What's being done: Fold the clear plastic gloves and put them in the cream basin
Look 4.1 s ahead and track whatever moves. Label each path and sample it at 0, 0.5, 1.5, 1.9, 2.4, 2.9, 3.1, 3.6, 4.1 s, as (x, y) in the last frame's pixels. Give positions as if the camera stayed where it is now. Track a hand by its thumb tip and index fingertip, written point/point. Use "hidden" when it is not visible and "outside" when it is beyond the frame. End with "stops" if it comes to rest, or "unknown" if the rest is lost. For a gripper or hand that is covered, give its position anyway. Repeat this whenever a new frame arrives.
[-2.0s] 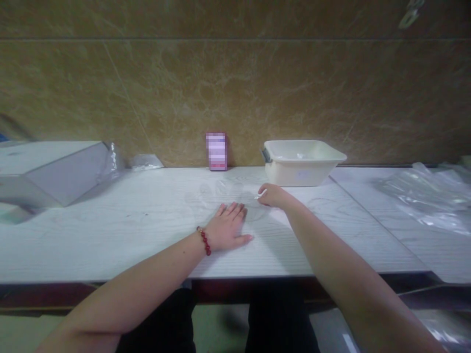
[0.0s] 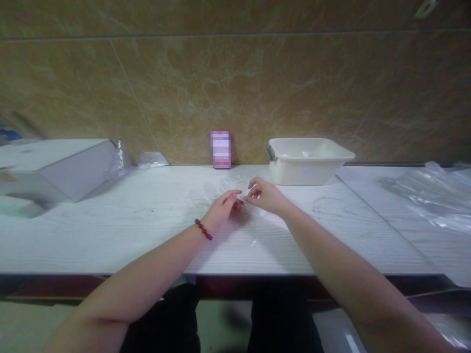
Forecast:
left hand: (236, 195)/(243, 193) (237, 194)/(242, 196) (233, 207)/(235, 203) (232, 208)/(236, 204) (231, 208)/(235, 203) (229, 208)/(234, 206) (229, 208)/(233, 205) (226, 210)/(229, 205) (245, 227)/(251, 212)
right hand: (246, 199)/(248, 190) (246, 202)/(247, 192) (253, 197)/(249, 195) (253, 212)/(247, 205) (252, 219)/(245, 206) (253, 219)/(245, 206) (253, 220)/(245, 207) (255, 224)/(245, 206) (255, 224)/(244, 208)

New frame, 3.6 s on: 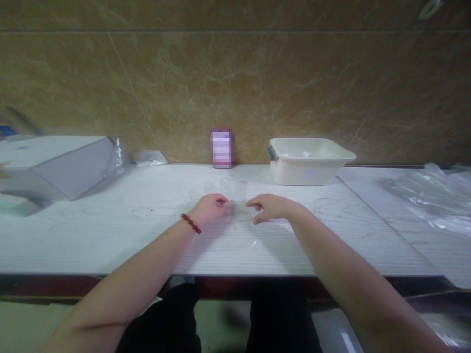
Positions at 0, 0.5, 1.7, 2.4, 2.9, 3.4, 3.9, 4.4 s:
left hand: (226, 209)/(229, 204) (245, 227)/(251, 212) (222, 218)/(229, 218) (229, 217)/(238, 211) (220, 218)/(226, 216) (209, 195)/(207, 198) (185, 190)/(182, 186) (192, 193)/(187, 192)
right hand: (255, 224)/(245, 206) (255, 224)/(244, 208) (255, 224)/(247, 206) (255, 224)/(247, 206) (257, 225)/(247, 206) (258, 219)/(249, 203) (255, 203)/(251, 199) (256, 199)/(252, 197)

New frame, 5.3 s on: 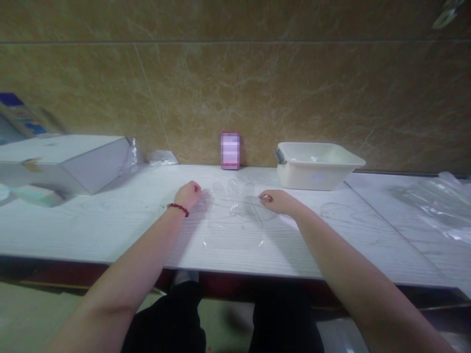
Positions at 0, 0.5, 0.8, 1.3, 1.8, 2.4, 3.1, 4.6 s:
left hand: (199, 190)/(199, 190) (201, 193)/(201, 189) (203, 193)/(199, 192) (202, 190)/(202, 190) (203, 192)/(200, 192) (202, 189)/(201, 185) (204, 189)/(197, 177) (211, 205)/(210, 193)
right hand: (263, 201)/(259, 199) (262, 202)/(259, 199) (263, 202)/(260, 199) (262, 201)/(259, 199) (263, 202)/(260, 200) (262, 200)/(259, 198) (211, 185)/(208, 182) (223, 192)/(219, 191)

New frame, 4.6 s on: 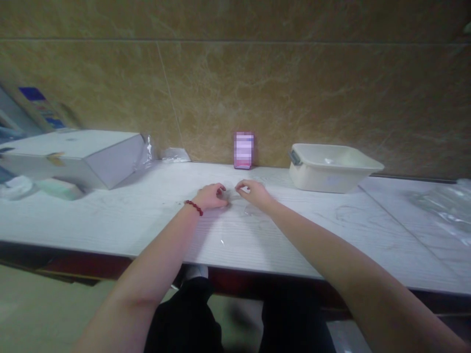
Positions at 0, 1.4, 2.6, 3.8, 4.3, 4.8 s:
left hand: (227, 204)/(225, 192) (225, 191)/(226, 190) (225, 200)/(229, 196) stops
right hand: (240, 191)/(236, 190) (248, 198)/(241, 199) (249, 198)/(242, 200) (252, 196)/(245, 199) (235, 200)/(230, 194) (232, 211)/(229, 198)

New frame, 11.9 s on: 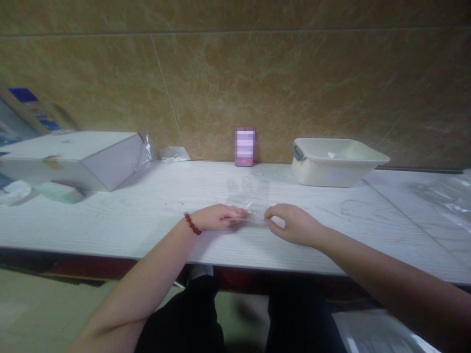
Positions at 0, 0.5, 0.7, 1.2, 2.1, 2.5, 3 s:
clear plastic glove: (247, 203) (248, 206) (249, 206) (250, 207) (252, 211) stops
left hand: (240, 224)/(252, 221) (238, 218)/(250, 213) (237, 216)/(249, 211) (234, 221)/(245, 205) (238, 218)/(247, 214) stops
right hand: (270, 222)/(265, 223) (279, 233)/(264, 208) (271, 224)/(255, 212) (267, 220)/(254, 215) (270, 222)/(256, 217) (271, 223)/(257, 219) (271, 222)/(260, 224)

